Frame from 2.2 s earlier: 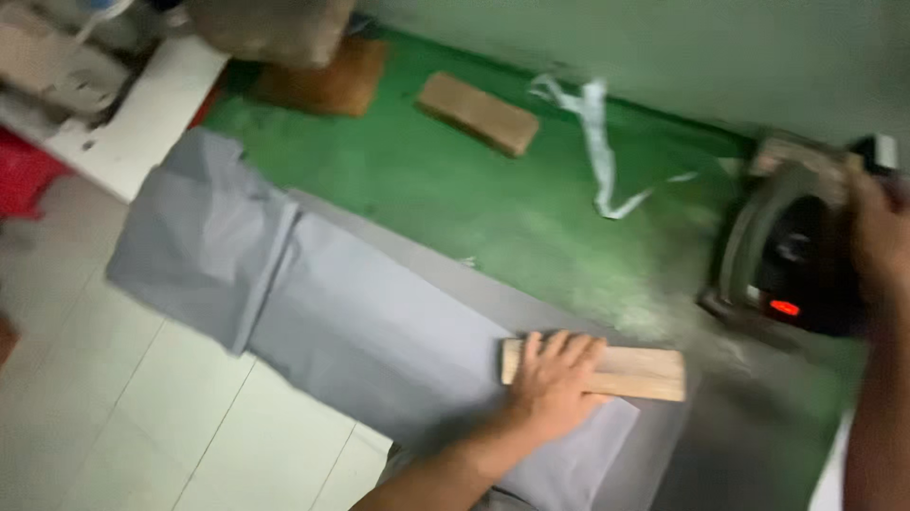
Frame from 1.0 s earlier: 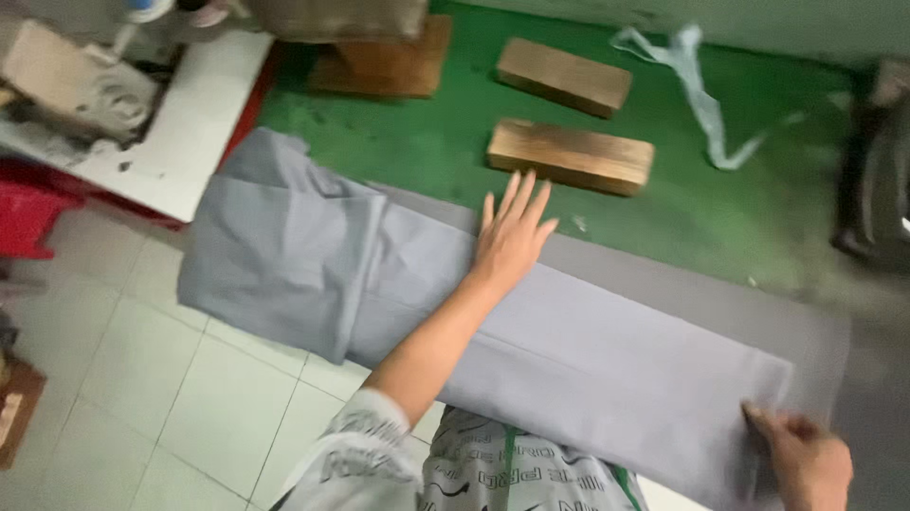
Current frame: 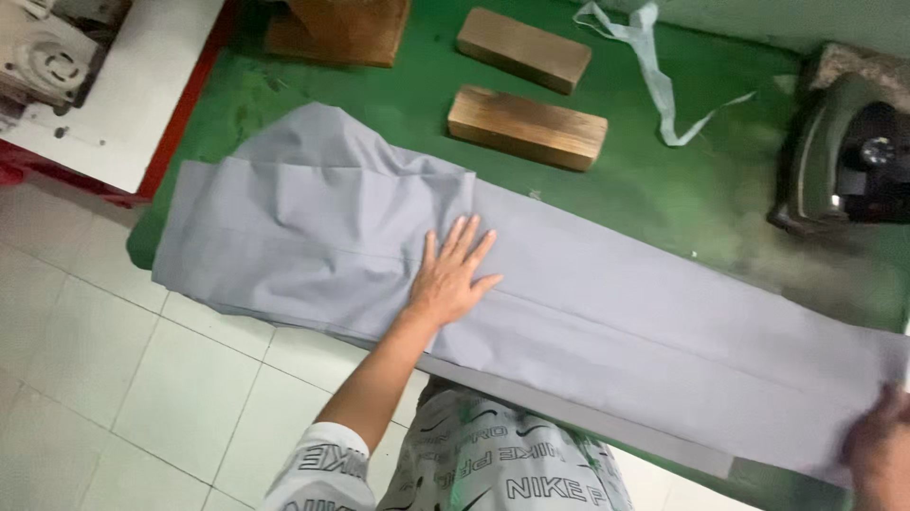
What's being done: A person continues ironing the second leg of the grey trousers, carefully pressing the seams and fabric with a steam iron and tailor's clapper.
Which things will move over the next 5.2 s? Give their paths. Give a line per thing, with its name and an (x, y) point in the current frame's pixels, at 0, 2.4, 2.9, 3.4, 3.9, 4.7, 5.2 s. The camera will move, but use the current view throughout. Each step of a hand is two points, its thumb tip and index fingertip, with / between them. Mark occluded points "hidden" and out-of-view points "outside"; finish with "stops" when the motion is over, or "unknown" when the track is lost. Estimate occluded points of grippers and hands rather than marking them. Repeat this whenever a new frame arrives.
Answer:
grey trousers: (512, 291) (462, 256) (445, 244) (416, 228) (406, 221) (421, 222) (432, 229)
left hand: (500, 284)/(493, 240) (388, 247)/(370, 236) (256, 204)/(254, 209) (221, 226)/(207, 233) (290, 162)/(302, 149) (456, 253)/(461, 241) (389, 230)/(368, 217)

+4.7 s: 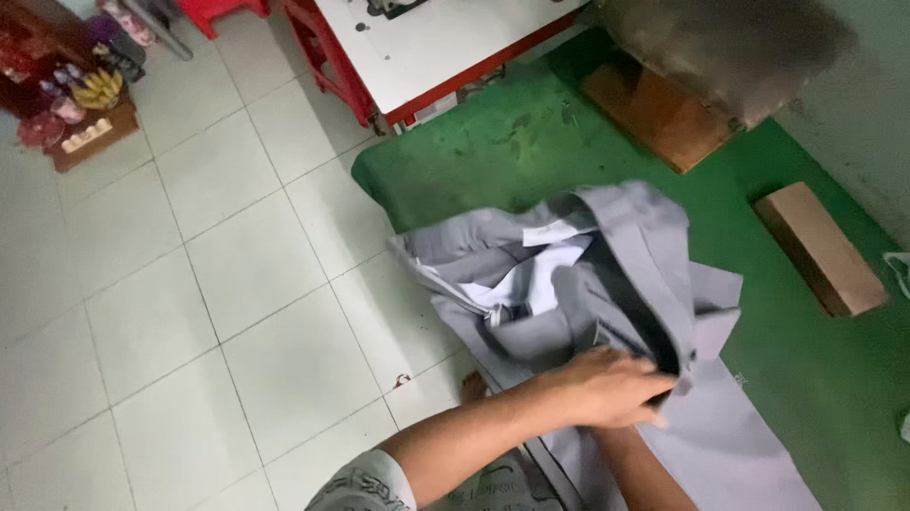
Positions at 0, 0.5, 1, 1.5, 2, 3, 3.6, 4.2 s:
grey trousers: (611, 326) (603, 330) (605, 345) (607, 341) (603, 339) (599, 348) (603, 342) (604, 341)
left hand: (665, 407)/(663, 390) (606, 332)/(585, 298) (561, 294)/(560, 274) (489, 280)/(497, 275) (510, 321)/(510, 322) (619, 393)/(619, 376) (578, 343)/(571, 318) (444, 172)/(439, 168)
right hand: (539, 371)/(557, 355) (547, 373)/(550, 334) (558, 383)/(563, 351) (582, 402)/(589, 374) (580, 404)/(588, 382) (590, 398)/(599, 385) (580, 384)/(591, 379) (545, 345)/(558, 348)

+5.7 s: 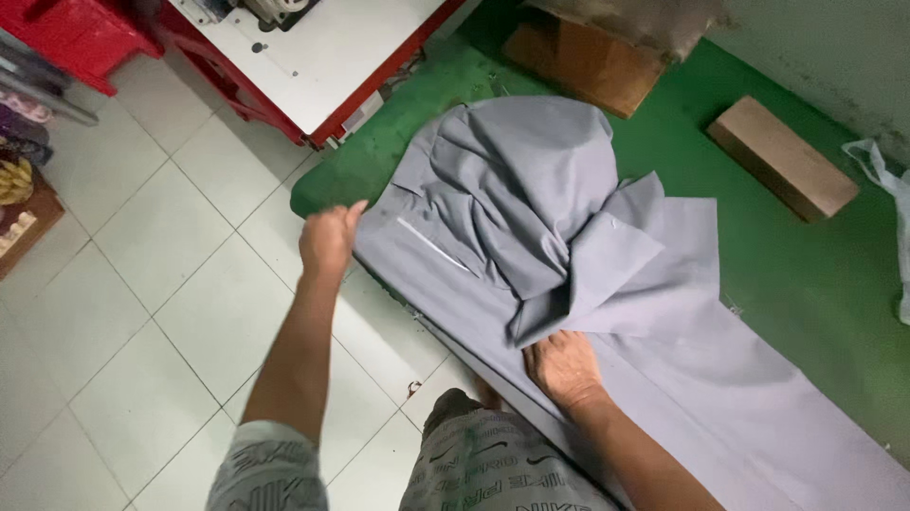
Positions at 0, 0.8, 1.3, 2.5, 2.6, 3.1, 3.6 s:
grey trousers: (590, 305) (617, 324) (616, 338) (611, 324) (607, 337) stops
left hand: (369, 211)/(350, 237) (585, 360)/(597, 330) (505, 357)/(513, 316) (620, 413)/(634, 363) (618, 405)/(630, 362) (626, 426)/(644, 384) (655, 444)/(671, 405)
right hand: (525, 350)/(536, 354) (612, 283)/(603, 266) (577, 456)/(595, 404) (726, 353)/(751, 341) (685, 386)/(717, 355) outside outside

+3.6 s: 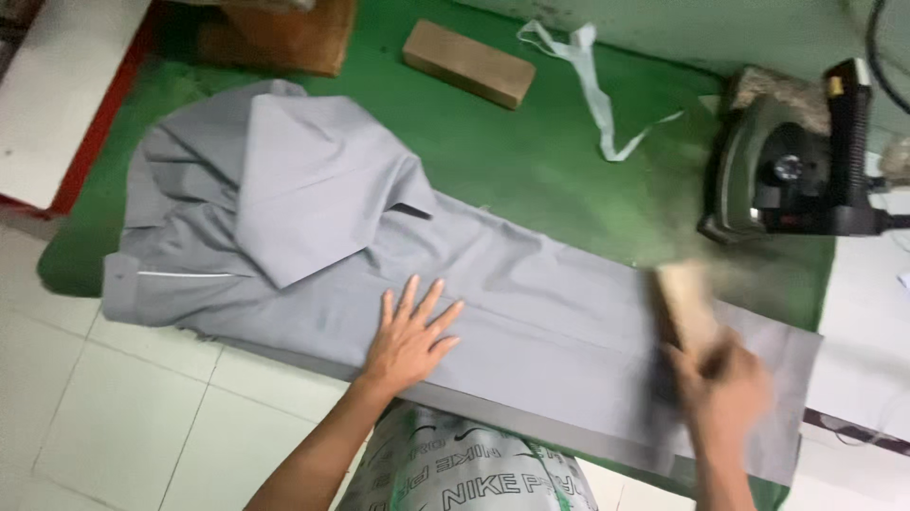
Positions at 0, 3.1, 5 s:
light wooden tailor's clapper: (690, 324) (605, 182) (605, 182)
left hand: (458, 347)/(461, 308) (419, 308)/(421, 273) (424, 375)/(412, 295)

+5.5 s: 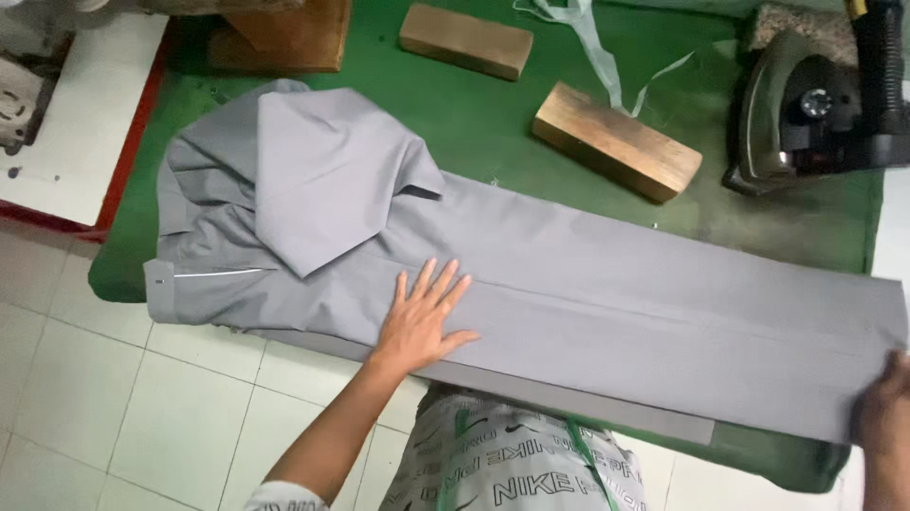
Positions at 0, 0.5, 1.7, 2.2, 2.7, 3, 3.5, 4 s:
grey trousers: (476, 270) (456, 260) (456, 260) (456, 260) (456, 260) (456, 260) (429, 222) (441, 249)
steam iron: (813, 111) (813, 111) (813, 111) (814, 101) (680, 250) (601, 338) (393, 274) (317, 291)
left hand: (477, 335)/(468, 277) (530, 322)/(539, 282) (416, 303)/(402, 258) (510, 322)/(495, 277) (525, 321)/(514, 278) (482, 319)/(478, 277) (350, 284)/(352, 266) (215, 318)/(203, 328)
right hand: (882, 347)/(868, 358) (592, 320)/(609, 284) (711, 356)/(754, 319) (877, 53)/(867, 36) unknown

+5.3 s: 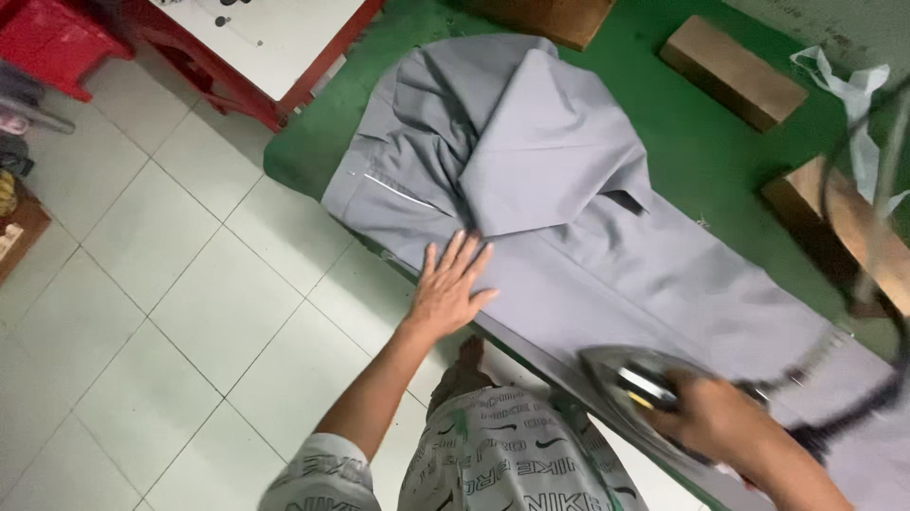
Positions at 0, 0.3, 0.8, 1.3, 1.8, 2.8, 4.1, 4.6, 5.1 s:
steam iron: (671, 409) (763, 458) (614, 356) (499, 299) (622, 368) (778, 391) (590, 271) (644, 366) (645, 397)
left hand: (498, 293)/(486, 247) (497, 290)/(492, 260) (469, 271)/(476, 239) (443, 244)/(461, 223) (485, 289)/(479, 269) (578, 306)/(589, 263) (477, 279)/(479, 254) (516, 331)/(509, 281) (498, 309)/(492, 269)
right hand: (642, 417)/(660, 412) (739, 467)/(766, 472) (529, 348)/(577, 346) (442, 295)/(475, 300) (589, 376)/(599, 371) (703, 369)/(740, 376) (548, 261)/(562, 259) (613, 384)/(618, 384) (602, 408)/(613, 397)

